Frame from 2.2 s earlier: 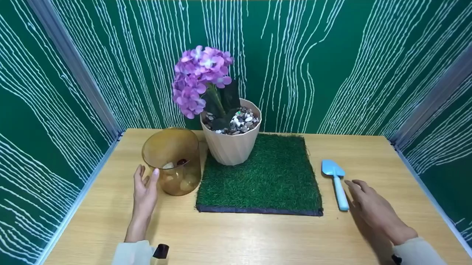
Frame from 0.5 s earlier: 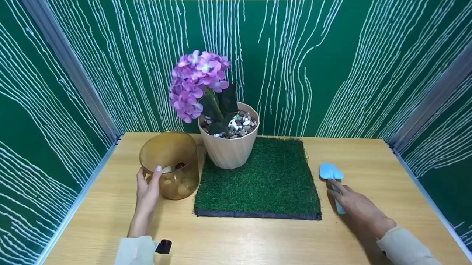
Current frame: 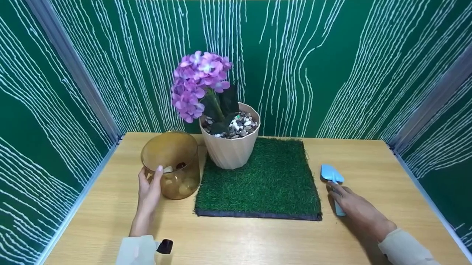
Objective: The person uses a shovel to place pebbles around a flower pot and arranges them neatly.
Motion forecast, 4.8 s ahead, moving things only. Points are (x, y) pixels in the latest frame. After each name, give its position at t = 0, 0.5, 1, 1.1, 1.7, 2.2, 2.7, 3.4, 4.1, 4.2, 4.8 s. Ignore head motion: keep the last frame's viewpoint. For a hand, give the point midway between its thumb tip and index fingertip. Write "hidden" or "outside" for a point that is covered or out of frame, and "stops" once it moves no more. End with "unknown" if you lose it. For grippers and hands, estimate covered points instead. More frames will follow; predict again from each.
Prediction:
amber translucent container: (172, 166) (172, 166) (171, 166) (171, 166) (171, 166) (172, 167) (170, 171) (168, 175) (165, 180) (165, 182) (162, 187)
light blue shovel: (335, 185) (335, 185) (334, 190) (335, 191) (334, 188) (337, 188) (337, 187) (333, 187) (329, 192) (328, 192) (322, 195)
right hand: (348, 195) (345, 194) (344, 200) (344, 202) (344, 199) (347, 200) (347, 200) (345, 204) (341, 209) (336, 208) (336, 214)

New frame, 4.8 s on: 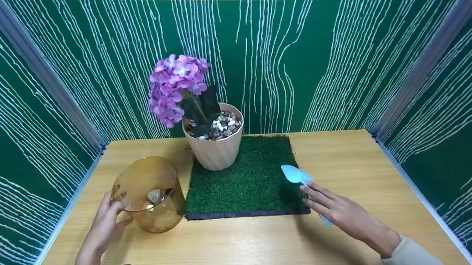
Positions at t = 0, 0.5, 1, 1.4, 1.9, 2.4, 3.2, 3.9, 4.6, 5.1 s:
amber translucent container: (148, 194) (147, 201) (147, 208) (148, 212) (151, 216) (153, 221) (156, 226) (167, 230) (175, 230) (193, 228)
light blue shovel: (307, 188) (302, 190) (299, 191) (299, 194) (302, 203) (307, 197) (306, 197) (305, 196) stops
large cream pebble: hidden hidden hidden hidden hidden hidden hidden (171, 259) (179, 259) (193, 257)
left hand: (132, 190) (129, 196) (128, 202) (129, 203) (132, 207) (135, 211) (140, 212) (151, 214) (163, 214) (182, 219)
right hand: (321, 205) (317, 207) (313, 207) (311, 209) (310, 212) (319, 202) (321, 191) (320, 187) (318, 184) (320, 183)

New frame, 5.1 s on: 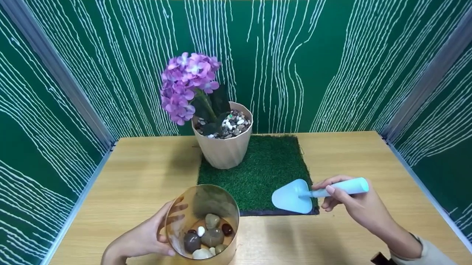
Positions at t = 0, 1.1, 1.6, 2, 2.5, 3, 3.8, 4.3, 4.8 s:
amber translucent container: (202, 226) (223, 225) (233, 224) (241, 223) (250, 223) (256, 222) stops
light blue shovel: (314, 193) (315, 192) (315, 191) (317, 190) (309, 194) (294, 198) (276, 205) (268, 209) (263, 210)
large cream pebble: (202, 254) (219, 252) (227, 251) (235, 251) (243, 249) (249, 248) stops
left hand: (191, 216) (212, 215) (220, 214) (228, 213) (237, 213) (243, 216) (241, 203) (240, 199) (241, 198)
right hand: (331, 184) (331, 183) (333, 182) (336, 181) (328, 186) (307, 190) (285, 199) (275, 201) (268, 203)

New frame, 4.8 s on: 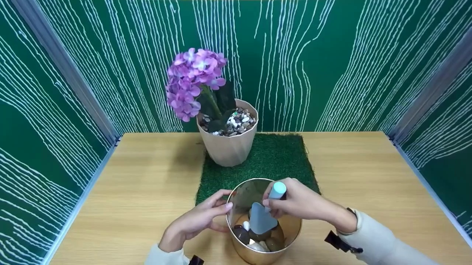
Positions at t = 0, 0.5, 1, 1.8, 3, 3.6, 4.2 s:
light blue shovel: (268, 209) (264, 214) (262, 220) (261, 222) (260, 226) (260, 225) (270, 220)
right hand: (273, 203) (268, 208) (262, 214) (262, 210) (264, 215) (266, 213) (278, 203)

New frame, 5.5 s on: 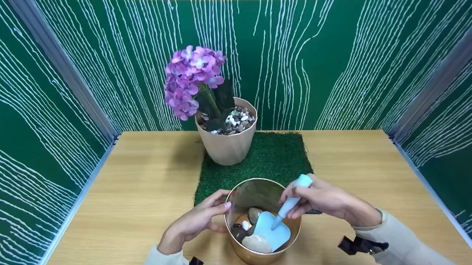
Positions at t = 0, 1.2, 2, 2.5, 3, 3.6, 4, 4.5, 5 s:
light blue shovel: (280, 217) (288, 209) (305, 181) (314, 169) (319, 160) (312, 161) (302, 162) (293, 162) (287, 160)
large cream pebble: (257, 244) (262, 232) (276, 197) (285, 180) (290, 168) (282, 167) (274, 165) (268, 162) (263, 159)
right hand: (295, 198) (304, 186) (326, 162) (338, 150) (342, 143) (332, 148) (323, 151) (314, 152) (308, 151)

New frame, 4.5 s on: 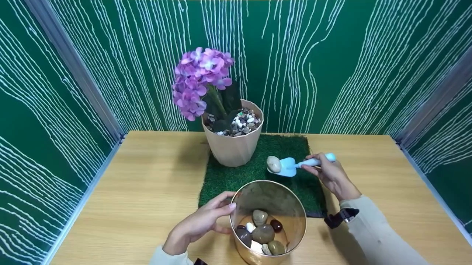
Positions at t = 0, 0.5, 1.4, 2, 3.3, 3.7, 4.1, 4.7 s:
light blue shovel: (299, 165) (293, 163) (284, 160) (283, 161) (300, 163) (307, 162) (313, 158) (311, 162)
large cream pebble: (274, 164) (269, 161) (262, 157) (261, 158) stops
right hand: (320, 156) (314, 154) (303, 152) (303, 152) (322, 153) (331, 151) (337, 148) (336, 150)

